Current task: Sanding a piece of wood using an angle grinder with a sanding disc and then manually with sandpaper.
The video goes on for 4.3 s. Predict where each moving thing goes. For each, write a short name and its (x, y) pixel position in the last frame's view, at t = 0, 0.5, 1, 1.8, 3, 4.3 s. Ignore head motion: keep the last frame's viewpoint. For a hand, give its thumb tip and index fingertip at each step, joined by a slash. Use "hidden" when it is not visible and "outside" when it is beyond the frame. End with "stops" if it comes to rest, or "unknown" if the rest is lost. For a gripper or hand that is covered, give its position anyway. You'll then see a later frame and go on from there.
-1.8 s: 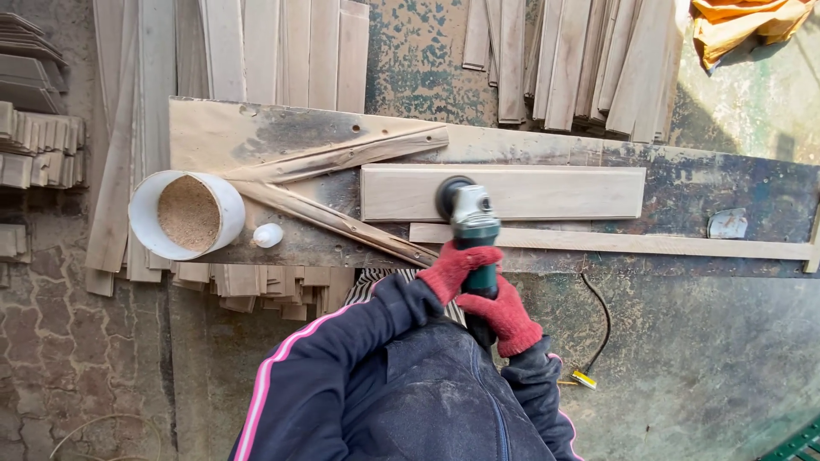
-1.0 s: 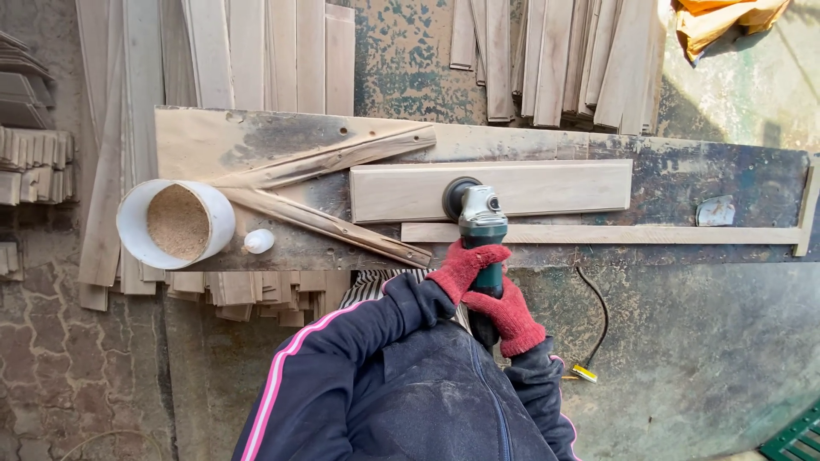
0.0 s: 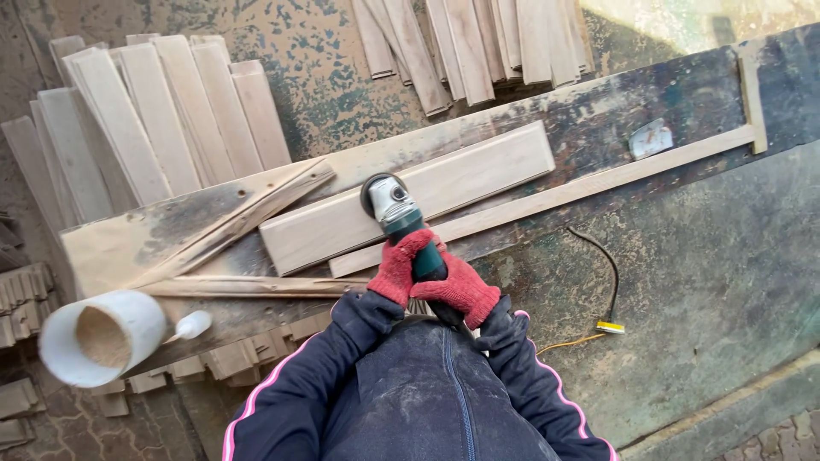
teal angle grinder with sanding disc: (409, 237) (540, 205) (694, 229) (701, 175) (711, 135) (744, 134)
wide pale wooden plank: (410, 197) (410, 197) (410, 197) (410, 197) (410, 197) (453, 201)
small gray sandpaper piece: (650, 138) (650, 138) (650, 138) (650, 138) (650, 138) (567, 161)
left hand: (433, 228)/(425, 222) (575, 203)/(553, 199) (683, 234)/(672, 230) (541, 203)/(531, 197) (546, 188)/(533, 188) (375, 205)/(336, 177)
right hand: (402, 295)/(420, 271) (529, 251)/(538, 241) (715, 276)/(690, 253) (680, 206)/(698, 188) (701, 172)/(736, 140) (524, 178)/(544, 159)

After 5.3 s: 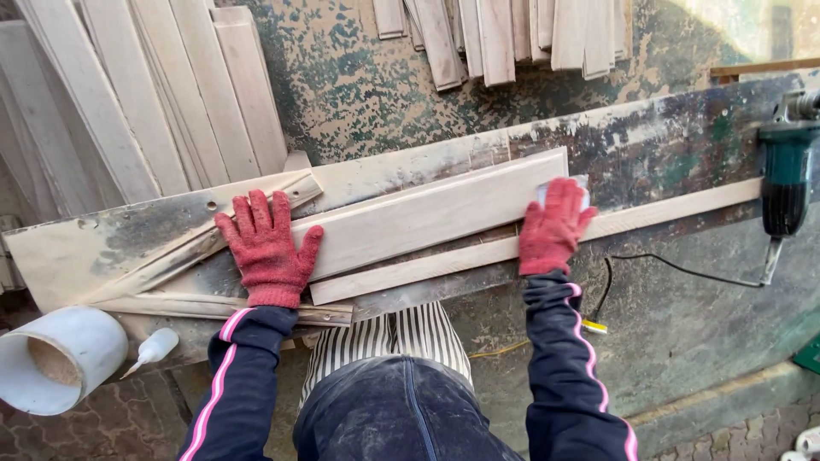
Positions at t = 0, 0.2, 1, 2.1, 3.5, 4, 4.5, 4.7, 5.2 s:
small gray sandpaper piece: (564, 193) (409, 214) (545, 179) (460, 213) (557, 165) (567, 170) (549, 195) (524, 203) (562, 189)
left hand: (323, 226)/(280, 193) (305, 221)/(278, 195) (296, 225)/(268, 199) (304, 222)/(278, 195) (302, 219)/(278, 190) (297, 220)/(272, 191) stops
right hand: (528, 203)/(556, 178) (365, 251)/(374, 212) (508, 199)/(525, 170) (430, 237)/(432, 213) (502, 183)/(521, 163) (525, 188)/(539, 168) (504, 216)/(517, 199) (491, 228)/(498, 204) (548, 214)/(544, 195)

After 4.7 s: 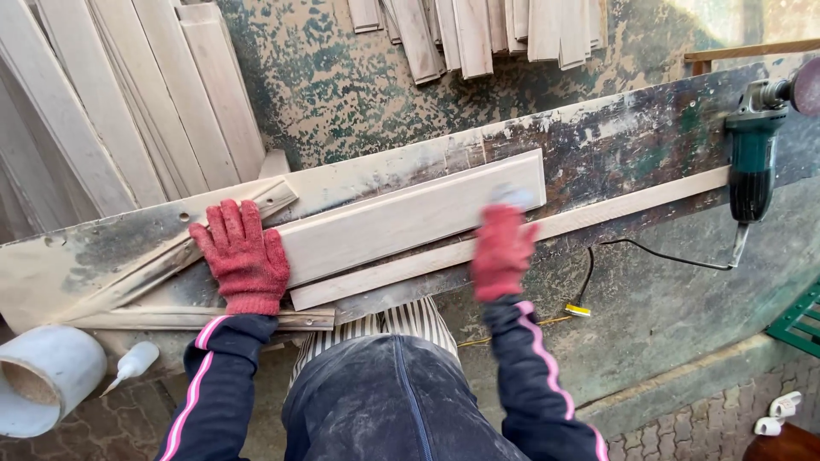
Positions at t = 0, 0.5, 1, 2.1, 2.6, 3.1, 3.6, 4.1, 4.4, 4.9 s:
wide pale wooden plank: (410, 219) (410, 214) (411, 212) (385, 255) (387, 249) (387, 250) (393, 241) (391, 247) (377, 254) (371, 257)
small gray sandpaper piece: (509, 202) (546, 185) (550, 180) (549, 203) (549, 204) (515, 202) (534, 203) (278, 263) (349, 258) (276, 276)
left hand: (278, 230)/(251, 202) (277, 229)/(248, 201) (277, 231)/(249, 203) (438, 223)/(423, 197) (442, 220)/(426, 197) (443, 221)/(428, 197) (425, 228)/(405, 202) (278, 303)/(243, 300) (275, 301)/(242, 296) (267, 304)/(243, 296)
right hand: (477, 228)/(483, 204) (532, 211)/(528, 192) (501, 205)/(513, 186) (515, 230)/(519, 202) (513, 239)/(517, 211) (497, 246)/(494, 218) (526, 247)/(514, 221) (307, 310)/(282, 287) (371, 299)/(346, 278) (304, 319)/(281, 300)

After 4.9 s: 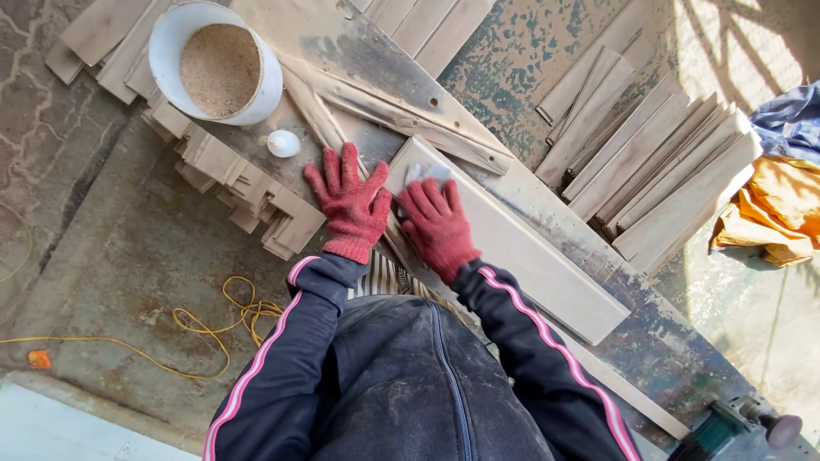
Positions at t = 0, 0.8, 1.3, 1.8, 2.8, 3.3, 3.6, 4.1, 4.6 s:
small gray sandpaper piece: (428, 179) (442, 183) (433, 181) (476, 208) (525, 259) (534, 275) (437, 203) (472, 212) (563, 276)
left hand: (388, 189)/(383, 165) (406, 178)/(392, 142) (404, 172)/(395, 145) (404, 177)/(398, 151) (404, 177)/(401, 152) (404, 176)/(404, 151) (403, 175)/(404, 150) (396, 172)/(396, 146) (477, 276)/(478, 265)
right hand: (407, 227)/(406, 198) (413, 222)/(419, 193) (402, 215)/(410, 190) (446, 226)/(454, 204) (484, 262)/(504, 243) (497, 285)/(514, 266) (413, 237)/(421, 211) (448, 243)/(455, 219) (538, 299)/(543, 276)

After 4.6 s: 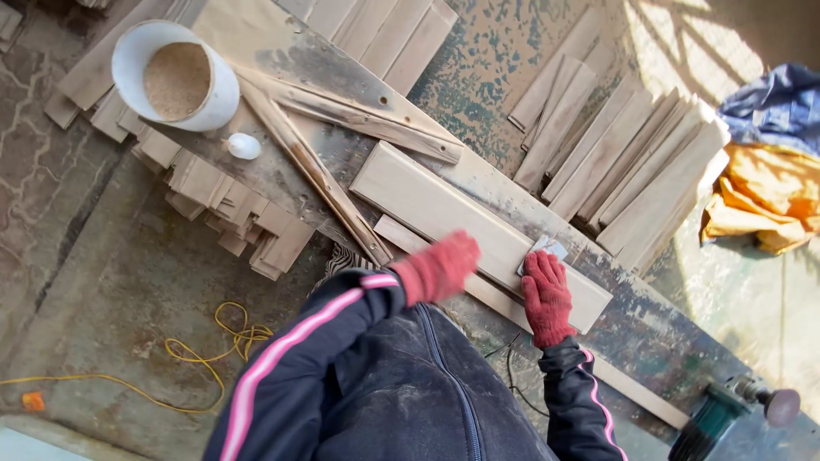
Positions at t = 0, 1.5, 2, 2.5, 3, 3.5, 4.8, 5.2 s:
wide pale wooden plank: (480, 237) (453, 228) (457, 227) (460, 226) (475, 222) (497, 248) (536, 294) (525, 286)
small gray sandpaper piece: (545, 254) (413, 190) (401, 198) (408, 202) (451, 183) (554, 291) hidden (432, 230)
left hand: (460, 262)/(461, 252) (452, 301)/(444, 283) (389, 323)/(386, 303) (459, 295)/(451, 275) (457, 296)/(454, 275) (397, 185)/(383, 173) (460, 182)/(478, 202) (434, 184)/(463, 193)
right hand: (523, 279)/(526, 256) (395, 226)/(395, 200) (385, 239)/(382, 212) (392, 241)/(390, 215) (434, 216)/(436, 190) (522, 291)/(547, 281) (414, 281)/(467, 237) (387, 276)/(444, 218)

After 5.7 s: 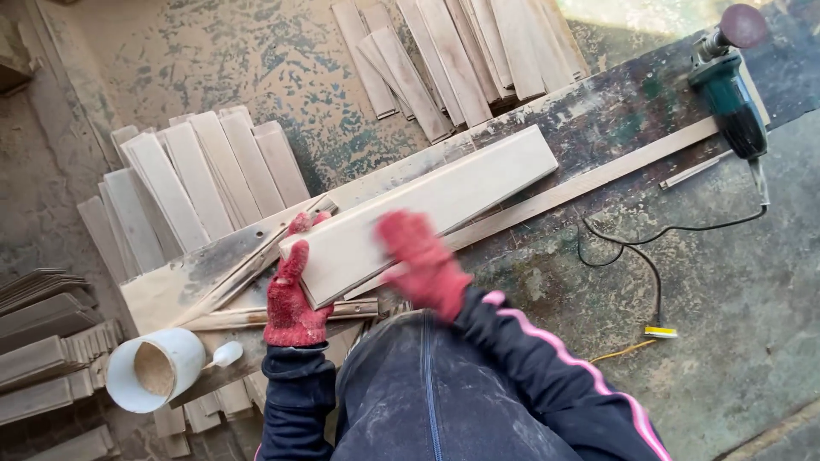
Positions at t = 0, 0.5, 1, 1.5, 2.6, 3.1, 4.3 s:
wide pale wooden plank: (420, 215) (411, 214) (403, 216) (405, 221) (390, 229) (386, 227) (382, 227)
small gray sandpaper piece: (360, 251) (407, 227) (450, 205) (465, 195) (491, 161) (503, 149) (490, 167)
left hand: (295, 233)/(294, 213) (302, 244)/(290, 221) (297, 248)/(290, 226) (301, 248)/(297, 226) (301, 282)/(286, 260) (284, 281)/(280, 262) (299, 299)/(268, 267)
right hand: (378, 285)/(379, 223) (418, 271)/(417, 217) (430, 249)/(430, 208) (443, 230)/(450, 188) (468, 181)/(478, 145) (478, 159)/(495, 138) (467, 185)/(475, 157)

